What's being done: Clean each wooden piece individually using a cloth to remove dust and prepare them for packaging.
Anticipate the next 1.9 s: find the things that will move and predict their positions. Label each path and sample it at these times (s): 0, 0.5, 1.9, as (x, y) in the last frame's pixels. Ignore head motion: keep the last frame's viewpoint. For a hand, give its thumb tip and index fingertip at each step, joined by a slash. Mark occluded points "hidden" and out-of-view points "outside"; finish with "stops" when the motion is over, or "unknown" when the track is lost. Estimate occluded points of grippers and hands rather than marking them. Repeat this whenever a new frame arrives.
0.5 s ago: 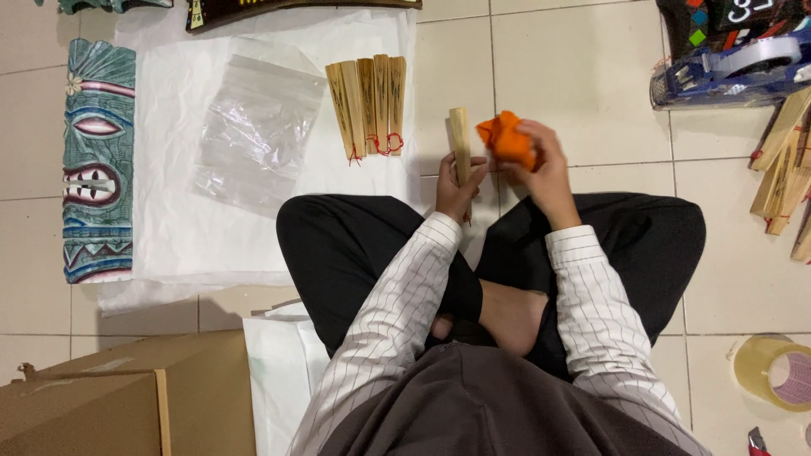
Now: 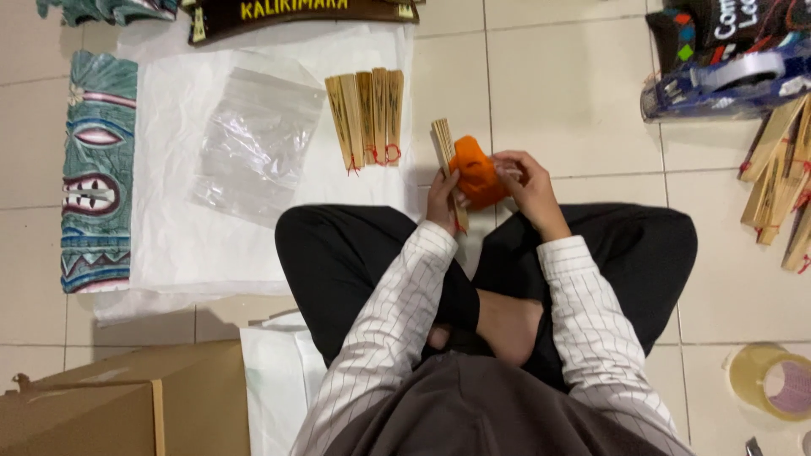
right hand: (495, 169)/(495, 153) (481, 189)/(485, 170) (502, 178)/(506, 149)

